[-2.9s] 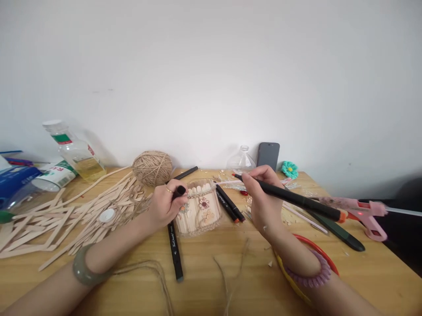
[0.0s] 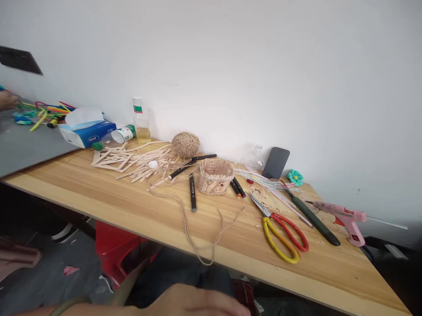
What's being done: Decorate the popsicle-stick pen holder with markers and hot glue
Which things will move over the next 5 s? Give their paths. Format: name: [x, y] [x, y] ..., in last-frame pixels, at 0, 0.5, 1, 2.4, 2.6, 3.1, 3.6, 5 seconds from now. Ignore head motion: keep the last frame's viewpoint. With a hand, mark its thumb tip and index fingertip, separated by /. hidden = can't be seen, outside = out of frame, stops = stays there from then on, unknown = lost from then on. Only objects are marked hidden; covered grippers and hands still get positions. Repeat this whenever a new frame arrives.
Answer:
popsicle-stick pen holder: [216, 176] [216, 176] [216, 176] [210, 155] [216, 163] [229, 163] [225, 161] [215, 161]
black marker with orange band: hidden hidden [265, 265] [240, 183] [240, 183] hidden hidden hidden

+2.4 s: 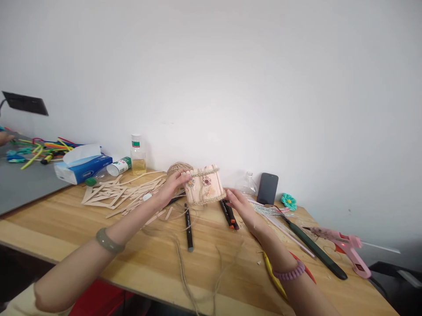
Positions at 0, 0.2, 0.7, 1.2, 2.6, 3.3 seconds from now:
popsicle-stick pen holder: [204, 185] [209, 194] [222, 193] [218, 192] [208, 191] [210, 183]
left hand: [193, 176]/[195, 174] [198, 180]/[202, 176] [199, 182]/[210, 185] [216, 209]/[216, 190] [191, 199]/[200, 189] [202, 188]/[202, 179]
right hand: [226, 193]/[221, 192] [227, 200]/[217, 185] [220, 210]/[245, 185] [227, 208]/[245, 191] [214, 215]/[239, 189] [219, 201]/[228, 187]

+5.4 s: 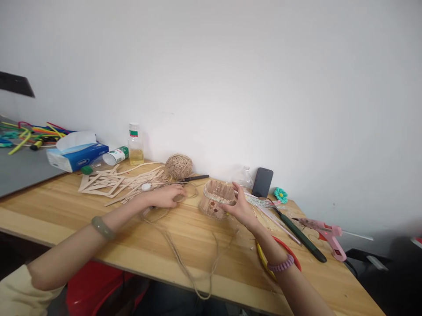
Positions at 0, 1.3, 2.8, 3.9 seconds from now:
popsicle-stick pen holder: [218, 199] [206, 164] [211, 155] [211, 161]
left hand: [178, 205]/[188, 197] [202, 158]/[198, 151] [207, 152]/[201, 145] [209, 159]/[204, 150]
right hand: [218, 204]/[230, 181] [229, 186]/[229, 183] unknown

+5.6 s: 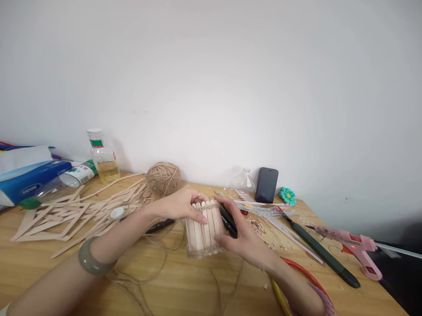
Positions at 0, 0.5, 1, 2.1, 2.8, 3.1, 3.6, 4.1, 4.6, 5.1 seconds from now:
popsicle-stick pen holder: [204, 228] [205, 233] [205, 236] [200, 185] [200, 187] [199, 187] [200, 186] [209, 203] [216, 210] [215, 227]
thin pale pink strip: hidden hidden hidden [244, 203] [233, 202] [233, 198] [228, 203] hidden hidden hidden
left hand: [210, 226]/[213, 216] [210, 225]/[215, 222] [210, 227]/[213, 226] [193, 194]/[195, 194] [193, 192]/[200, 187] [187, 188]/[198, 188] [182, 183]/[190, 182] [194, 187]/[197, 177] [206, 230]/[208, 204] [207, 264]/[202, 216]
right hand: [217, 239]/[215, 201] [214, 240]/[214, 203] [214, 242]/[214, 207] [265, 215]/[262, 218] [244, 204]/[243, 209] [247, 198]/[244, 201] [232, 202]/[232, 189] [220, 223]/[216, 194] [229, 234]/[216, 219] [238, 260]/[233, 215]

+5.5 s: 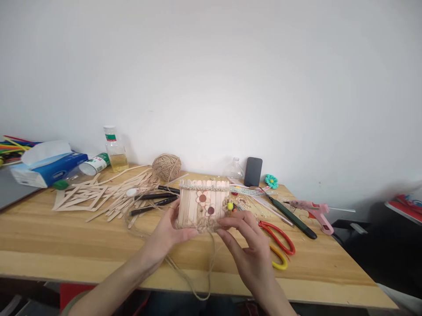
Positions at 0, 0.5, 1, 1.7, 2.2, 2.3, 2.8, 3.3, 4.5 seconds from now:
popsicle-stick pen holder: [204, 205] [203, 217] [201, 218] [200, 218] [200, 218] [200, 219] [200, 219] [197, 219] [200, 183]
left hand: [199, 228]/[189, 197] [203, 248]/[186, 206] [197, 243]/[185, 209] [201, 250]/[185, 208] [200, 252]/[185, 209] [200, 254]/[185, 209] [197, 251]/[182, 209] [195, 249]/[182, 210] [193, 193]/[191, 182]
right hand: [222, 227]/[220, 226] [221, 237]/[223, 249] [271, 234]/[261, 248] [211, 243]/[206, 248] [215, 232]/[212, 225] [210, 228]/[208, 222] [256, 202]/[255, 211] [220, 211]/[214, 212] [249, 175]/[250, 190]

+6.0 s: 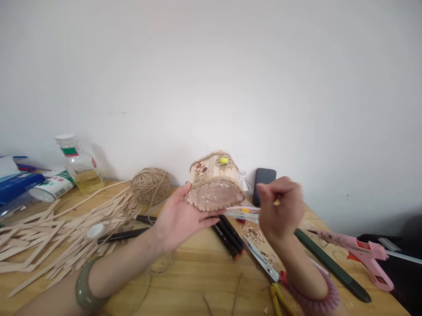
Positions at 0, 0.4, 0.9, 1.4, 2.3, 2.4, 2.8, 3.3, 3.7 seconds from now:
popsicle-stick pen holder: [215, 182] [211, 181] [211, 185] [206, 181] [203, 177] [205, 180] [203, 184] [206, 179] [211, 189]
left hand: [194, 181]/[216, 185] [190, 179]/[213, 179] [191, 182]/[212, 181] [188, 179]/[207, 177] [189, 179]/[201, 171] [190, 181]/[202, 173] [196, 190]/[203, 175] [206, 199]/[202, 176] [220, 216]/[196, 186]
right hand: [259, 181]/[264, 193] [253, 190]/[257, 191] [240, 193]/[236, 194] [240, 188]/[237, 188] [236, 188]/[232, 185] [234, 188]/[230, 183] [236, 187]/[233, 189] [239, 190]/[236, 196] [221, 203]/[217, 208]

